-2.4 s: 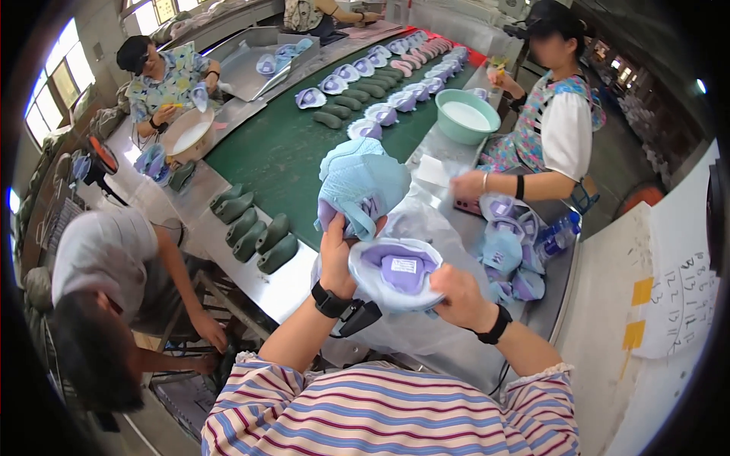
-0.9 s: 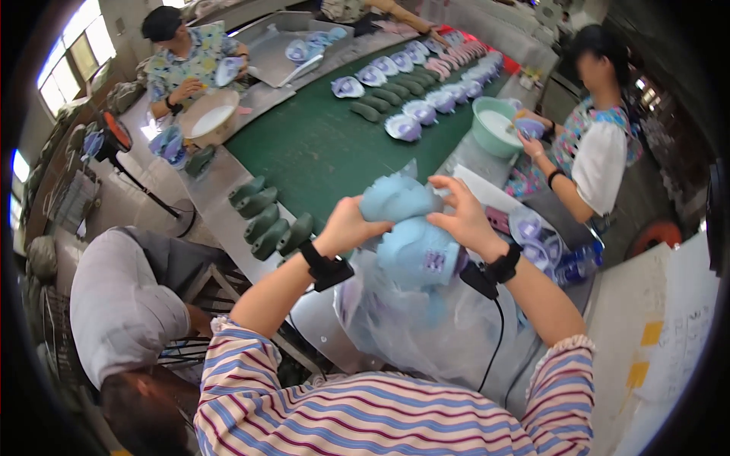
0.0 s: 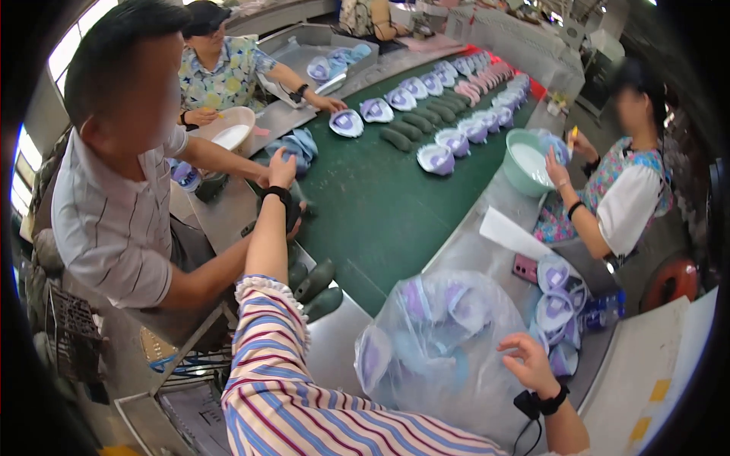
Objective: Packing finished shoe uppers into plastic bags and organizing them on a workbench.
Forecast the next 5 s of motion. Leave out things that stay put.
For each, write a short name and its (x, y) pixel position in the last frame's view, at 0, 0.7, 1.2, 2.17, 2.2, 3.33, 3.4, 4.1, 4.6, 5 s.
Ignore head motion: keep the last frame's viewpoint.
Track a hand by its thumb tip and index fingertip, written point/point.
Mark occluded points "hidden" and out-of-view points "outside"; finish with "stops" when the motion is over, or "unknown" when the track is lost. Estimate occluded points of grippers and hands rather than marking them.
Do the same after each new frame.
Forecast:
clear plastic bag: (439, 348) (439, 346) (429, 354) (442, 382) stops
bunch of blue shoe uppers: (293, 150) (346, 216) (346, 216) hidden hidden hidden hidden hidden hidden hidden
bunch of blue shoe uppers: hidden (435, 343) (418, 347) (455, 357) (460, 359) (512, 350) (519, 346) (539, 355) stops
bunch of blue shoe uppers: hidden hidden hidden hidden hidden hidden hidden (405, 341) (424, 358) (407, 346)
left hand: (296, 154)/(285, 147) (352, 345)/(348, 341) (394, 402)/(406, 396) (396, 371)/(399, 346) (399, 373)/(403, 347) (491, 357)/(495, 340) (491, 356)/(493, 335) (376, 352)/(369, 331) (360, 326)/(350, 308) (372, 353)/(382, 332)
right hand: (507, 358)/(507, 344) (480, 356)/(471, 333) (428, 382)/(423, 345) (474, 379)/(476, 365) (479, 382)/(477, 380) (548, 356)/(537, 332) (550, 354)/(543, 332) (426, 375)/(425, 346) (452, 381)/(445, 367) (458, 377)/(449, 364)

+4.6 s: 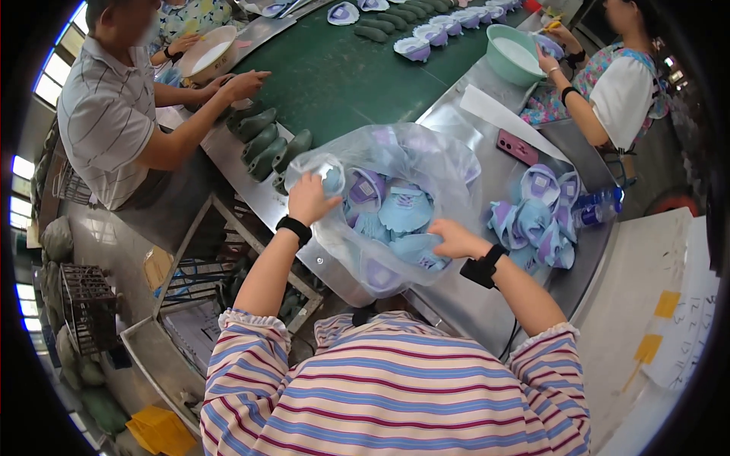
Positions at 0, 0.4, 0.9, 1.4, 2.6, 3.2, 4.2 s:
bunch of blue shoe uppers: (405, 234) (383, 211) (535, 212) (541, 230) stops
bunch of blue shoe uppers: hidden hidden (398, 207) (491, 252) (467, 240) (496, 230) (254, 55)
left hand: (332, 189)/(321, 169) (340, 208)/(352, 188) (365, 212)/(366, 203) (367, 163)/(363, 167) (436, 202)/(457, 195) (436, 202)/(445, 163) (340, 74)/(343, 73)
right hand: (432, 250)/(424, 235) (427, 223)/(417, 209) (558, 213)/(554, 205) (522, 220)/(484, 201) (493, 233)/(478, 226) (504, 220)/(483, 216) (427, 240)/(424, 235)

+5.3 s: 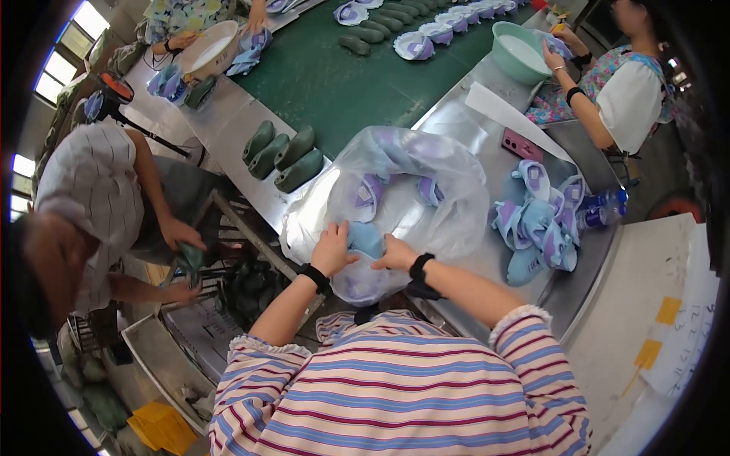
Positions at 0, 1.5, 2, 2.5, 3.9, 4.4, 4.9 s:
clear plastic bag: (390, 207) (390, 207) (390, 207) (389, 208) (402, 199) (408, 223) (414, 222)
blue and purple shoe upper: (365, 239) (482, 151) (390, 98) (271, 35) stops
blue and purple shoe upper: (360, 283) (509, 222) (503, 175) hidden hidden hidden hidden
bunch of blue shoe uppers: (365, 196) (365, 196) (365, 196) (365, 196) (380, 179) (333, 159) (366, 166)
left hand: (354, 259)/(345, 224) (459, 151)/(462, 138) (374, 101)/(373, 101) (360, 211)/(366, 205) (372, 184)/(378, 166) (357, 162)/(357, 147) (382, 190)/(391, 181)
right hand: (372, 265)/(380, 243) (523, 213)/(507, 194) (470, 214)/(469, 196) (385, 233)/(379, 220) (417, 181)/(427, 153) (417, 270)/(414, 257) (417, 195)/(440, 149)

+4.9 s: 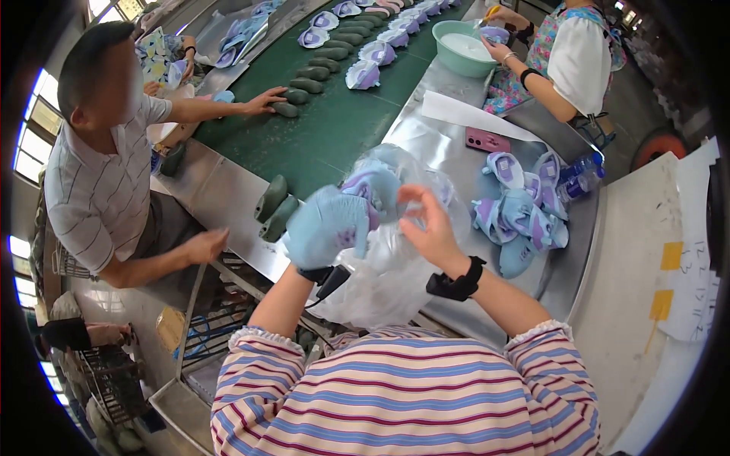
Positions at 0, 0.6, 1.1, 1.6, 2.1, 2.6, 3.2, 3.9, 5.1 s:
clear plastic bag: (388, 256) (388, 256) (388, 256) (395, 237) (386, 238) (390, 227) (406, 223) (404, 232) (408, 235)
bunch of blue shoe uppers: (340, 214) (392, 184) (431, 201) (521, 195) (529, 209) stops
bunch of blue shoe uppers: (374, 179) (374, 179) (374, 179) (374, 179) (381, 175) (390, 173) (405, 190) (423, 195) (453, 225)
blue and purple shoe upper: hidden hidden hidden hidden hidden hidden hidden (401, 228) (389, 249)
left hand: (360, 229)/(367, 218) (357, 202)/(383, 195) (403, 220)/(425, 220) (374, 230)/(369, 220) (368, 199)/(375, 177) (361, 201)/(375, 191) (382, 196)/(377, 191) (412, 255)/(407, 255) (391, 242)/(399, 236)
right hand: (392, 228)/(404, 179) (473, 192)/(455, 190) (468, 190)/(456, 184) (556, 181)/(542, 177) (401, 226)/(396, 206) (428, 161)/(434, 146) (444, 199)/(448, 186) (440, 213)/(436, 199) (491, 218)/(471, 208)

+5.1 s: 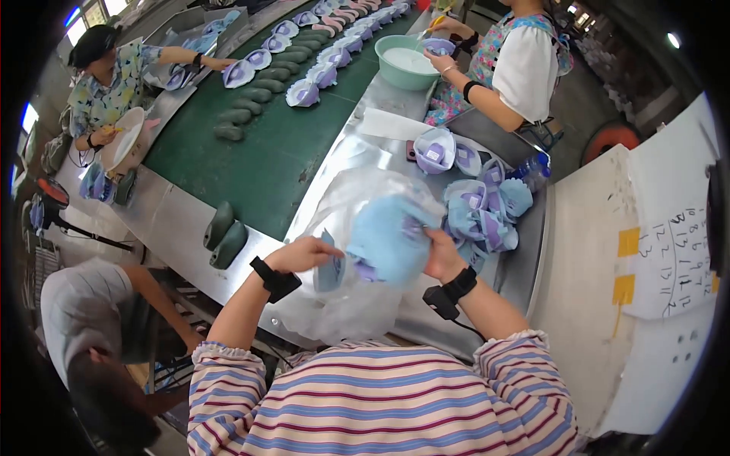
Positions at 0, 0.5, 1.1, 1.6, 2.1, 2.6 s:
bunch of blue shoe uppers: (391, 237) (442, 211) (474, 180) (471, 165) (464, 213) (464, 213)
blue and purple shoe upper: (330, 264) (370, 256) (352, 212) (386, 182) (268, 182) (177, 115)
left hand: (333, 257)/(341, 251) (337, 252)/(346, 262) (350, 217)/(357, 210) (357, 192)/(372, 178) (254, 186)/(253, 173) (266, 210)/(257, 184)
right hand: (430, 228)/(410, 219) (440, 205)/(409, 196) (490, 207)/(488, 192) (486, 196)/(476, 195) (445, 228)/(443, 224) (403, 240)/(426, 208)

